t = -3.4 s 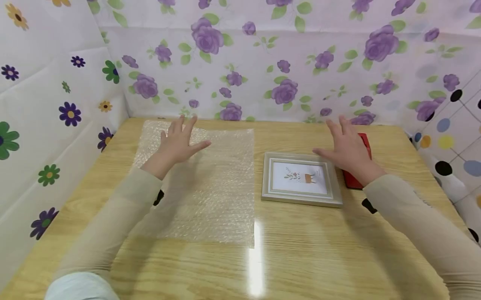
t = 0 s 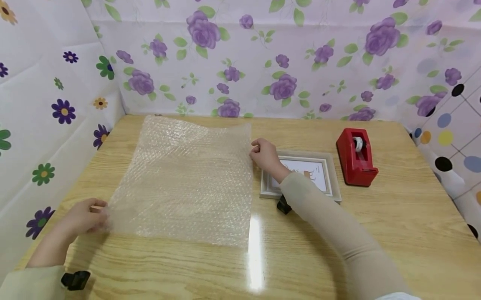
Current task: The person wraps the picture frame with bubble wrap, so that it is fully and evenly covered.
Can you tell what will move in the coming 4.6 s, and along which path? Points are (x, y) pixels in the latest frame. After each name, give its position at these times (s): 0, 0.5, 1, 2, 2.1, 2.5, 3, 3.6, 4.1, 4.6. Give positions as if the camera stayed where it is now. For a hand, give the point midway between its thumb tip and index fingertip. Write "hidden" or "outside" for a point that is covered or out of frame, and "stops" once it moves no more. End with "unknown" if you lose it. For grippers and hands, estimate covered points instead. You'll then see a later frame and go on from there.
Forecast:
clear bubble wrap sheet: (189, 177) (191, 179) (194, 182) (194, 187) (194, 187) (195, 188) (196, 187) stops
left hand: (108, 206) (105, 194) unknown
right hand: (249, 149) (252, 156) (255, 167) (263, 173) (266, 172) (271, 174) (276, 173) (309, 165) (329, 172) (330, 182)

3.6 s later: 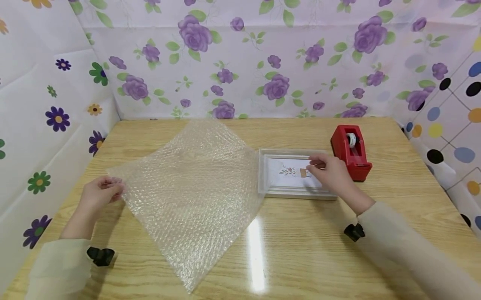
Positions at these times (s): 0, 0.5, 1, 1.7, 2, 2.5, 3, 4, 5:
picture frame with deer print: (296, 172) (296, 172) (296, 173) (297, 173) (297, 172) (298, 174) (299, 174) (307, 174) (317, 157)
right hand: (303, 163) (324, 169) (325, 179) (325, 179) (327, 178) (327, 180) (327, 179) (338, 174) unknown

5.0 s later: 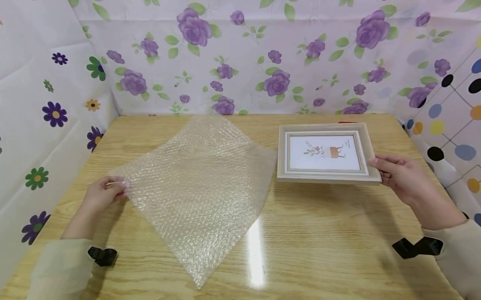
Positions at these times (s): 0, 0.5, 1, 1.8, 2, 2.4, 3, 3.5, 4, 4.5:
clear bubble wrap sheet: (198, 187) (208, 186) (220, 184) (242, 183) (246, 183) (251, 182) stops
picture frame with deer print: (317, 154) (323, 143) (308, 142) (272, 149) (267, 150) (258, 157) (257, 165) stops
left hand: (129, 182) (135, 180) (144, 178) (162, 178) (166, 179) (171, 178) (173, 179) stops

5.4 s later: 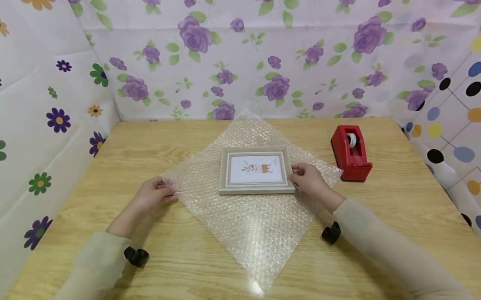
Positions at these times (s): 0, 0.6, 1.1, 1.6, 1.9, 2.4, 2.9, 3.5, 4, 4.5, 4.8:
left hand: (174, 187) (177, 181) (179, 179) (183, 171) (190, 167) (202, 166) (212, 168) (227, 168) (237, 173) (245, 180) (247, 185)

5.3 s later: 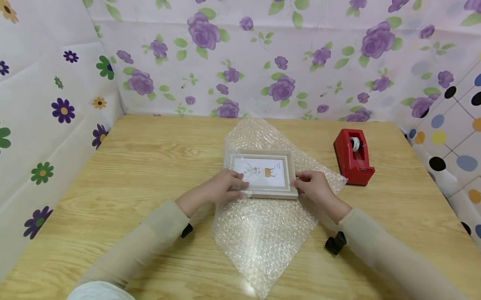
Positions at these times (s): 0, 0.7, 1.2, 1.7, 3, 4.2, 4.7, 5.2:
picture frame with deer print: (259, 173) (262, 177) (262, 177) (262, 177) (262, 177) (268, 180) stops
left hand: (244, 190) (244, 195) (243, 195) (244, 195) (243, 195) (249, 198) stops
right hand: (289, 177) (291, 181) (299, 187) (318, 188) (321, 190) (319, 181) (307, 182) (292, 185)

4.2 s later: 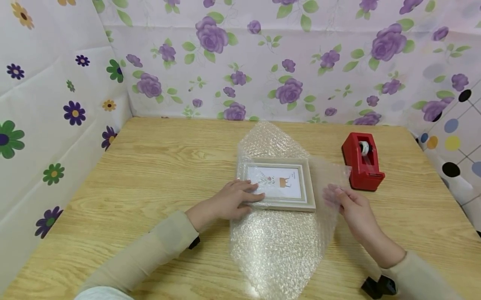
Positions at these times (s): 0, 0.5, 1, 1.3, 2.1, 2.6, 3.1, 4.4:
right hand: (327, 186) (314, 187) (299, 189) (294, 191) (291, 200) (298, 202) (306, 211) (306, 216)

